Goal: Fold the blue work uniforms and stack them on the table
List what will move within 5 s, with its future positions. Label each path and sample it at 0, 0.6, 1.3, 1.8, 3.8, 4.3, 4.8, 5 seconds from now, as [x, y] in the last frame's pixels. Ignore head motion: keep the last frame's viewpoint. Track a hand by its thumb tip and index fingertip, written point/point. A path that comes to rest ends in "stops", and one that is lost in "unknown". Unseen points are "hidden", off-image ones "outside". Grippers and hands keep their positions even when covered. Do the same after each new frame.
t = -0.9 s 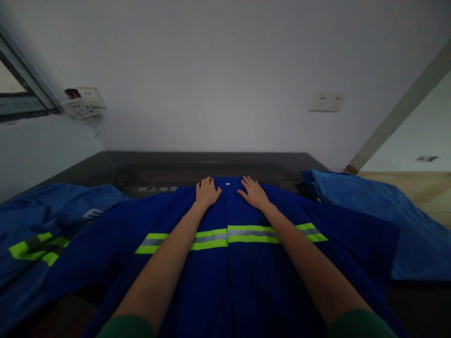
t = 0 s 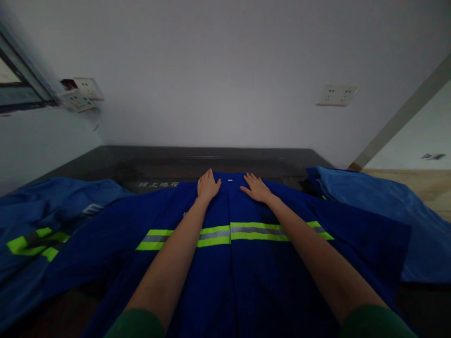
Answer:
dark blue work shirt with reflective stripe: [232, 265] [233, 266] [232, 269] [233, 266] hidden [233, 274] stops
left hand: [218, 178]/[211, 170] [207, 176]/[205, 167] [202, 176]/[201, 179] [221, 183]/[218, 172] unknown
right hand: [240, 187]/[244, 177] [213, 175]/[213, 171] [215, 175]/[212, 170] [231, 169]/[229, 165] [205, 199]/[208, 189] unknown

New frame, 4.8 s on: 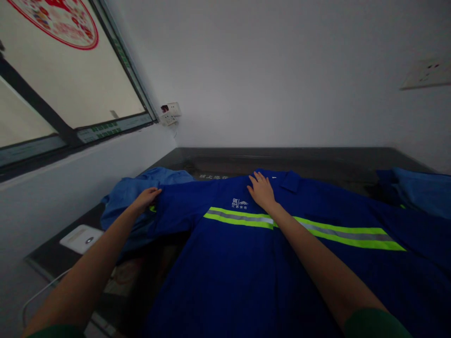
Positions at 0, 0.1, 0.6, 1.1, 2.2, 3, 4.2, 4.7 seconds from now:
dark blue work shirt with reflective stripe: [274, 253] [274, 253] [273, 252] [272, 253] [265, 250] [262, 249] [266, 251] [265, 252]
left hand: [163, 188]/[162, 194] [160, 187]/[161, 189] [178, 192]/[182, 183] [190, 227]/[198, 212] [301, 190]/[303, 185] [308, 183]/[304, 172] [325, 177]/[327, 178] [344, 198]/[343, 188]
right hand: [249, 186]/[250, 176] [245, 184]/[247, 176] [244, 183]/[246, 178] [241, 183]/[243, 176] outside outside outside outside

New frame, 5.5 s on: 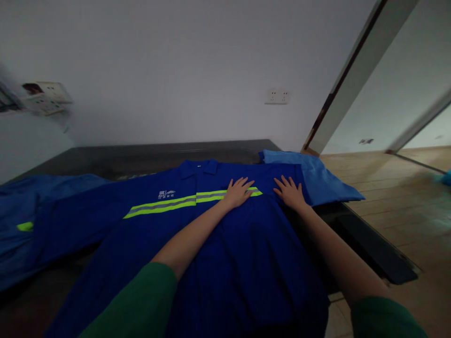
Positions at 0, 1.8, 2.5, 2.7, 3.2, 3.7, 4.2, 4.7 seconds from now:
dark blue work shirt with reflective stripe: [198, 228] [199, 250] [193, 260] [193, 260] [193, 260] [193, 260] [196, 247] [194, 252]
left hand: [252, 191]/[253, 182] outside [138, 257]/[144, 238] [149, 237]/[151, 220] unknown
right hand: [275, 188]/[275, 178] [331, 336]/outside outside outside/[148, 294] outside outside outside outside

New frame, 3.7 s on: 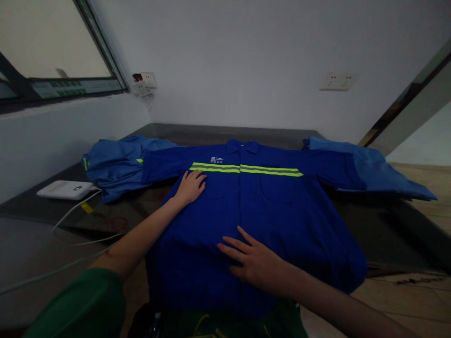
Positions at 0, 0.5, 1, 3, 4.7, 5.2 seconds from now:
dark blue work shirt with reflective stripe: [241, 201] [240, 200] [241, 200] [252, 202] [263, 203] [261, 200]
left hand: [205, 183]/[209, 177] [241, 236]/[243, 208] [242, 242]/[241, 207] unknown
right hand: [233, 275]/[230, 272] [240, 298]/[246, 300] [233, 305]/[237, 307] [225, 134]/[220, 132] [204, 153]/[209, 152] [222, 122]/[218, 123]

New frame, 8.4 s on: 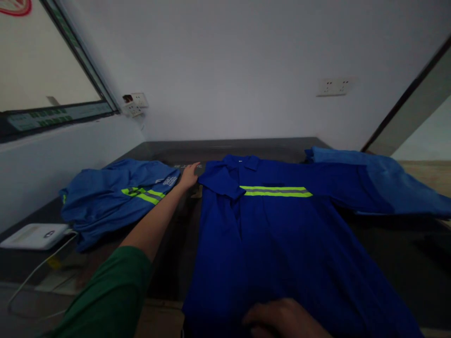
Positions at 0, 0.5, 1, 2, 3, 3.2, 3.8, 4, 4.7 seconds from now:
left hand: [198, 176]/[202, 165] [215, 164]/[216, 161] [214, 160]/[215, 159] [203, 209]/[198, 210] [214, 232]/[220, 235] [214, 230]/[220, 235] [218, 231]/[225, 235] [220, 235]/[226, 237] [236, 248]/[245, 238]
right hand: [253, 331]/[238, 329] [230, 221]/[233, 214] [236, 216]/[237, 208] [233, 230]/[237, 227] [218, 273]/[208, 275] [218, 281]/[213, 279] unknown

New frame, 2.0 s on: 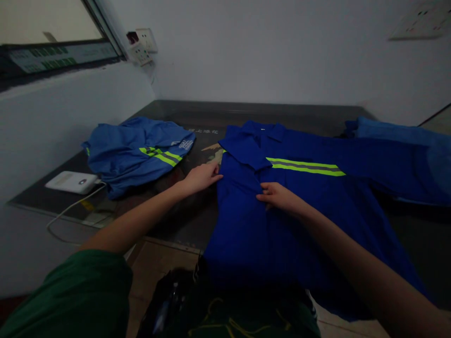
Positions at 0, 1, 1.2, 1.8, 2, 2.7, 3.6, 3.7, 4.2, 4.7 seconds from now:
dark blue work shirt with reflective stripe: [278, 195] [278, 199] [278, 198] [277, 197] [277, 196] [279, 196] [275, 189] [274, 191] [273, 186] [276, 185]
left hand: [221, 176]/[216, 176] [237, 199]/[242, 202] [238, 197]/[243, 202] [240, 198]/[247, 202] [241, 202]/[248, 205] [256, 216]/[266, 207] [238, 142]/[238, 128] [238, 140]/[241, 127] [242, 127]/[241, 128] [241, 125]/[240, 127]
right hand: [253, 198]/[257, 196] [238, 235]/[229, 234] [236, 240]/[232, 238] unknown

